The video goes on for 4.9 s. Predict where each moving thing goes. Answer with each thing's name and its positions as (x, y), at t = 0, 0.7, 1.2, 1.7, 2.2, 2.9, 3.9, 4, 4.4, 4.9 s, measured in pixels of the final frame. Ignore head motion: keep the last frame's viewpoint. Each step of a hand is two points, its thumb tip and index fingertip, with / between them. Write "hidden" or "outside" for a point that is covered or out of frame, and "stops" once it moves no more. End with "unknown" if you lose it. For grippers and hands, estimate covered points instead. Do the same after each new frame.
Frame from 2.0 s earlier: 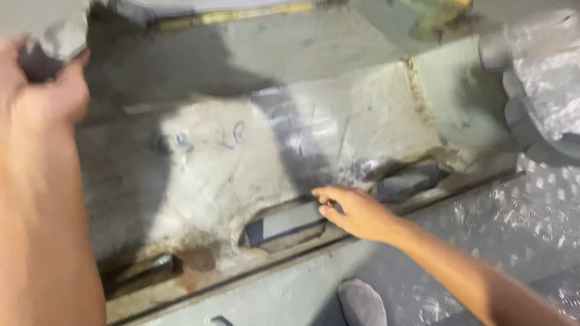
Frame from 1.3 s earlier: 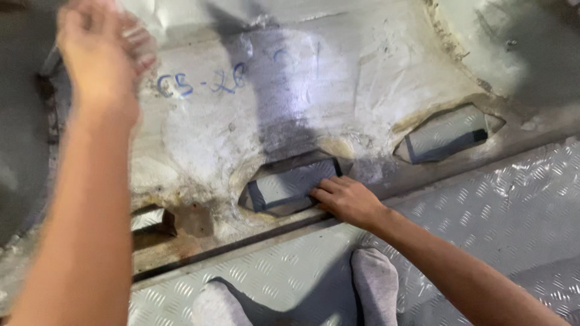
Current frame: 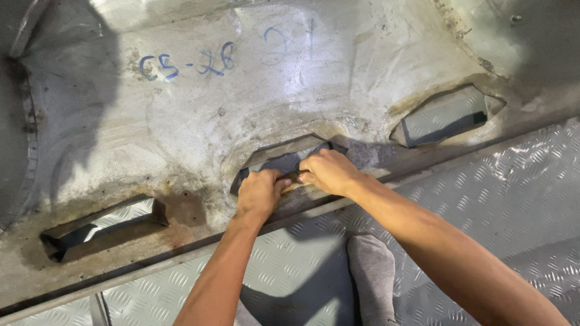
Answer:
left hand: (290, 182)/(283, 179) (317, 187)/(311, 178) (317, 178)/(308, 173) (318, 178)/(309, 172) (322, 183)/(314, 160) (338, 145)/(333, 150) (335, 146)/(328, 154) (336, 148)/(328, 155) (306, 159)/(293, 132) (287, 151)/(291, 138)
right hand: (302, 179)/(306, 177) (346, 149)/(344, 139) (339, 156)/(355, 153) (334, 158)/(343, 159) (344, 170)/(344, 163) (359, 161)/(357, 146) (351, 167)/(348, 145) (351, 168)/(348, 146) (344, 166)/(347, 141) (316, 153)/(315, 133)

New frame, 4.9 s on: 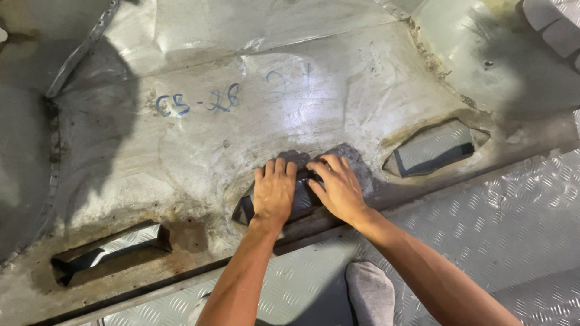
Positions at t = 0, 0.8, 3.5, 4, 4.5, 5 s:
right hand: (311, 182)/(310, 164) (307, 184)/(303, 168) (358, 193)/(349, 186) (323, 181)/(314, 174) (301, 194)/(288, 179) (308, 193)/(285, 176)

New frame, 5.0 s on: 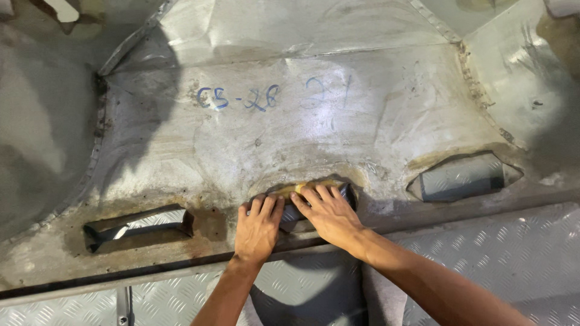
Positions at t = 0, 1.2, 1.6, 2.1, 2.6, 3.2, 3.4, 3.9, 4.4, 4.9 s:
left hand: (275, 218)/(280, 197) (267, 207)/(261, 218) (266, 208)/(262, 218) (278, 248)/(268, 230) (264, 244)/(259, 222) (266, 248)/(265, 226) (261, 247)/(259, 229) (262, 250)/(262, 230) (259, 250)/(260, 227) (261, 247)/(258, 226)
right hand: (316, 213)/(296, 193) (303, 215)/(284, 203) (294, 218)/(282, 207) (257, 218)/(269, 215) (267, 212)/(269, 208) (269, 221)/(277, 223) (272, 223)/(283, 221) (272, 220)/(280, 216) (268, 216)/(274, 214) (268, 212)/(272, 207)

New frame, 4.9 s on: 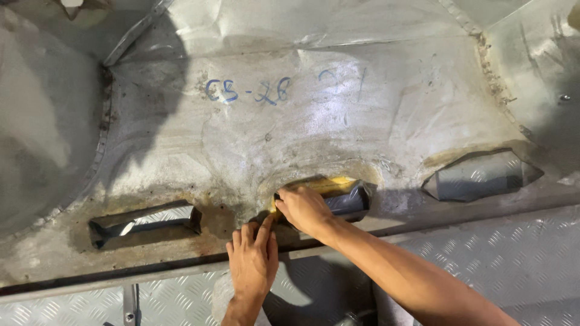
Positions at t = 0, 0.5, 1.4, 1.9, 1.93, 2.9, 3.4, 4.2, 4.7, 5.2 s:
left hand: (271, 236)/(268, 215) (272, 237)/(269, 213) (274, 237)/(267, 212) (280, 238)/(273, 221) (283, 239)/(275, 223) (313, 263)/(308, 244) (308, 262)/(306, 245) (306, 263)/(307, 246) (307, 259)/(307, 241) (305, 226)/(299, 210)
right hand: (277, 201)/(281, 197) (274, 203)/(282, 207) (271, 200)/(283, 202) (267, 206)/(279, 199) (267, 206)/(280, 199) (281, 212)/(284, 200) (284, 232)/(289, 218) (280, 223)/(291, 223) (300, 219)/(307, 214) (326, 224)/(323, 212)

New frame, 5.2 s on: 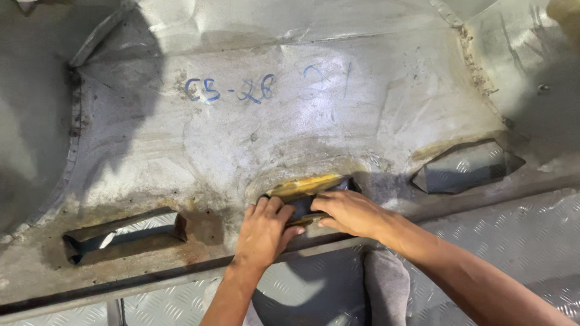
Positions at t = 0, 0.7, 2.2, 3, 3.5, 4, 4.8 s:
left hand: (297, 226)/(290, 210) (295, 212)/(290, 207) (307, 224)/(307, 217) (319, 224)/(316, 219) (324, 217)/(319, 219) (331, 218)/(326, 216) (337, 226)/(328, 214)
right hand: (318, 223)/(314, 210) (313, 208)/(316, 202) (322, 209)/(322, 208) (342, 212)/(336, 205) (344, 204)/(337, 204) (345, 218)/(340, 210) (338, 204)/(330, 196)

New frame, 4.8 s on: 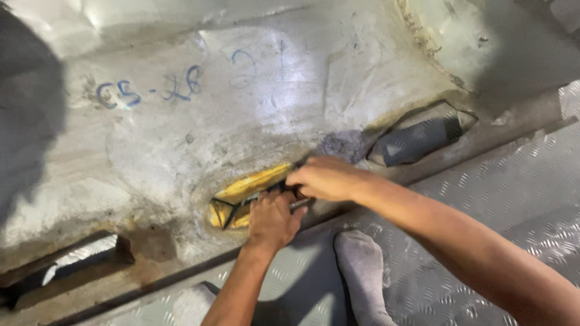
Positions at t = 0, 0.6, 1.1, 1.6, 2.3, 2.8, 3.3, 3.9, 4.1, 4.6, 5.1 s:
left hand: (305, 209)/(294, 198) (307, 211)/(295, 200) (306, 212)/(295, 204) (307, 206)/(295, 200) (328, 174)/(315, 179) (318, 176)/(313, 172) (320, 179)/(317, 179) (316, 203)/(310, 198) (320, 206)/(313, 198) (332, 211)/(318, 196) (337, 219)/(320, 196)
right hand: (302, 187)/(293, 180) (310, 180)/(322, 178) (308, 179)/(310, 173) (339, 194)/(317, 178) (339, 232)/(342, 214) (340, 227)/(338, 224) (340, 231)/(344, 229) (339, 231)/(336, 219) (320, 233)/(316, 214) (296, 216)/(306, 205) (384, 167)/(408, 156)

